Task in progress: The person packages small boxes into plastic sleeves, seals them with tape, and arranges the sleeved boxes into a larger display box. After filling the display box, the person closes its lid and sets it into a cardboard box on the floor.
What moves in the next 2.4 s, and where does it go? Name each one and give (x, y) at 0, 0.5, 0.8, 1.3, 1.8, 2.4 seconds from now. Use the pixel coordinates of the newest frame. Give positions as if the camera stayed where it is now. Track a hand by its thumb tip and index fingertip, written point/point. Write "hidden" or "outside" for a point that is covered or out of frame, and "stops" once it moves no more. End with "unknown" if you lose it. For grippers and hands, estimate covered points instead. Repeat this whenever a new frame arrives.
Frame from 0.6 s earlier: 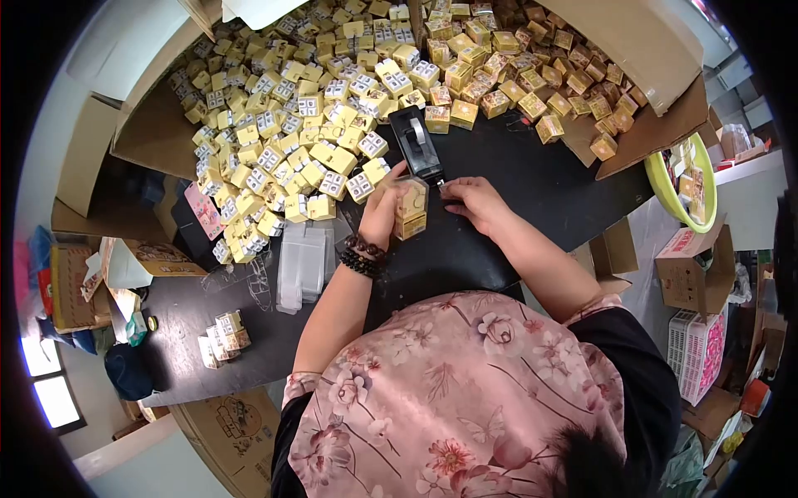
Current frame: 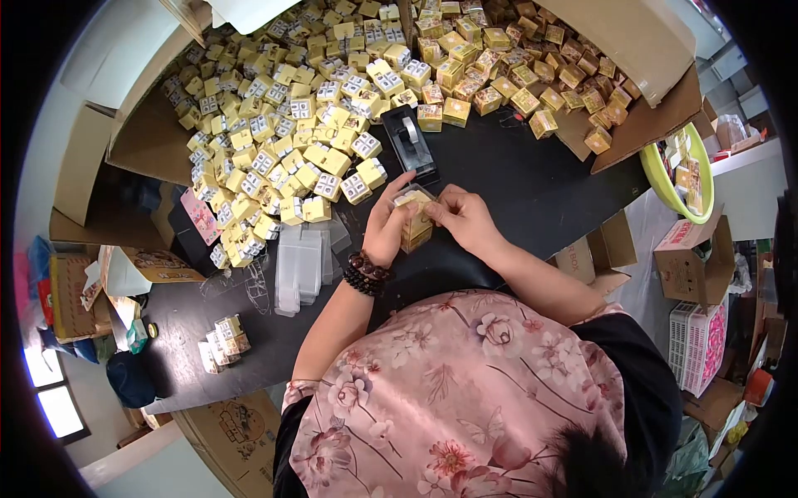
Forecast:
small yellow boxes in a clear plastic sleeve: (414, 218) (405, 207) (406, 207) (386, 212) (250, 308) (236, 333)
left hand: (413, 206)/(415, 174) (398, 179)/(411, 169) (392, 176)/(411, 169) (341, 189)/(382, 179) (258, 303)/(230, 302) (284, 278)/(272, 280)
right hand: (423, 212)/(436, 217) (428, 160)/(427, 164) (430, 183)/(429, 188) (412, 228)/(419, 236) (387, 271)/(389, 252) (392, 265)/(394, 258)

